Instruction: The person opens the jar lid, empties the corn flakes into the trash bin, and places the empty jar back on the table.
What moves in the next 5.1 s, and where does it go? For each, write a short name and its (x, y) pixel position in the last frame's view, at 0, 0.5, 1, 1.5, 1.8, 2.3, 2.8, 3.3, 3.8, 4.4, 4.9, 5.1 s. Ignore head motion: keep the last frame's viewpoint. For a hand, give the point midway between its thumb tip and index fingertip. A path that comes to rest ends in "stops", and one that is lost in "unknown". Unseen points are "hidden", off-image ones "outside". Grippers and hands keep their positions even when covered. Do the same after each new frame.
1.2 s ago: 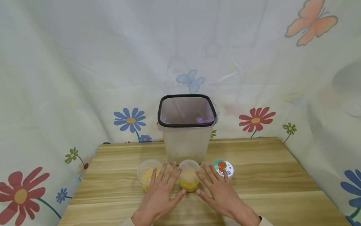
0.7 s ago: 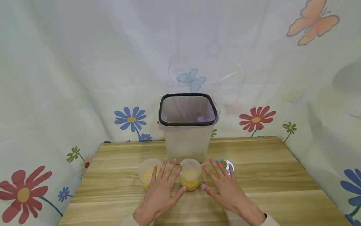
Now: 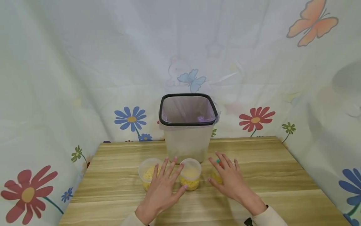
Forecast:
clear plastic jar of corn flakes: (221, 175) (221, 175) (221, 175) (220, 175) (220, 174) (219, 168) (215, 161) (209, 159) (201, 160) (193, 164) (190, 165) (189, 165)
round jar lid with colorful label: (224, 167) (224, 167) (224, 167) (224, 167) (224, 166) (225, 160) (223, 156) (217, 155) (210, 156) (200, 159) (196, 161) (195, 161)
left hand: (188, 172) (191, 173) (193, 172) (193, 171) (194, 170) (195, 168) (195, 165) (196, 163) (197, 162) (198, 162) (195, 160) (193, 160)
right hand: (210, 166) (213, 163) (213, 162) (215, 162) (216, 161) (217, 156) (214, 153) (208, 149) (202, 149) (193, 153) (190, 155) (189, 155)

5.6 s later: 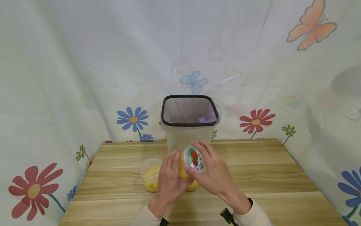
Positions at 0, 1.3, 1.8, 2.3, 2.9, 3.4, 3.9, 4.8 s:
round jar lid with colorful label: (195, 159) (194, 163) (195, 165) (195, 168) (194, 166) (195, 165) (196, 167) (195, 168)
left hand: (191, 160) (190, 164) (191, 166) stops
right hand: (191, 154) (190, 160) (190, 163) (192, 170) (190, 164) (191, 156) (191, 162) (191, 172)

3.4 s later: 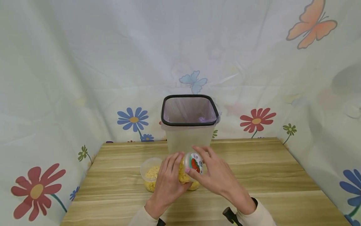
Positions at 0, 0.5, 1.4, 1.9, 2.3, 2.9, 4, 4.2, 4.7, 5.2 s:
right hand: (191, 156) (191, 161) (190, 172) (190, 160) (192, 154) (189, 157) (190, 170) (191, 170) (190, 157) (189, 158)

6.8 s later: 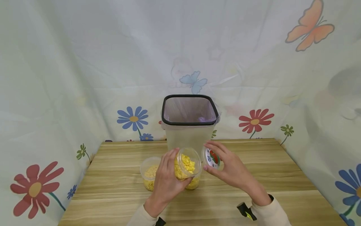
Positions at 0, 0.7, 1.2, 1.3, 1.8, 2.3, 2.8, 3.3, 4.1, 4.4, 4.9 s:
clear plastic jar of corn flakes: (186, 164) (185, 164) (186, 166) (186, 165) (187, 166) (187, 166) (187, 166) (186, 166) (181, 164) (179, 161) (176, 157)
round jar lid with colorful label: (212, 158) (217, 160) (216, 162) (216, 162) (217, 164) (219, 165) (220, 167) stops
right hand: (206, 155) (211, 156) (213, 158) (213, 158) (214, 161) (216, 163) (216, 165) (215, 161) (210, 156) (208, 156) (205, 151)

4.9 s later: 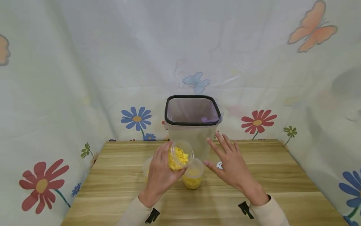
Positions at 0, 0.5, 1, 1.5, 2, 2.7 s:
clear plastic jar of corn flakes: (179, 156) (176, 148) (174, 135) (176, 128) (174, 121) (171, 109)
left hand: (182, 154) (179, 147) (177, 135) (179, 127) (177, 121) (174, 109)
right hand: (208, 150) (207, 141) (209, 130) (211, 121) (214, 112) (214, 106)

